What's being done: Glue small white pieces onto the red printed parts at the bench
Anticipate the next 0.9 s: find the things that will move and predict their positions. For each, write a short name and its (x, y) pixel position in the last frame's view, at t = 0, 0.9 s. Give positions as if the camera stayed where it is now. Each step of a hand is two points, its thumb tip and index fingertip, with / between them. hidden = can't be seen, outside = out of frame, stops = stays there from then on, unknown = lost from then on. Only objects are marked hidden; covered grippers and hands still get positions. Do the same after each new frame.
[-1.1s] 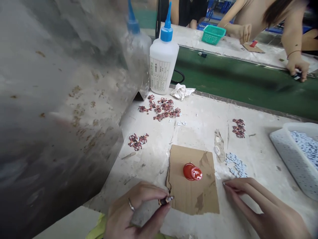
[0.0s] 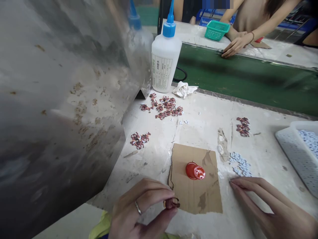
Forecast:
left hand: (172, 201)/(175, 198) (172, 206)/(178, 191)
right hand: (237, 190)/(234, 185) (214, 183)/(206, 175)

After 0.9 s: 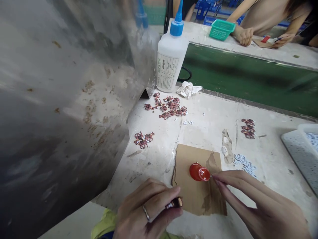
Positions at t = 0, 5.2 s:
left hand: (177, 207)/(184, 192) (187, 220)/(186, 209)
right hand: (219, 184)/(210, 177) (240, 198)/(237, 190)

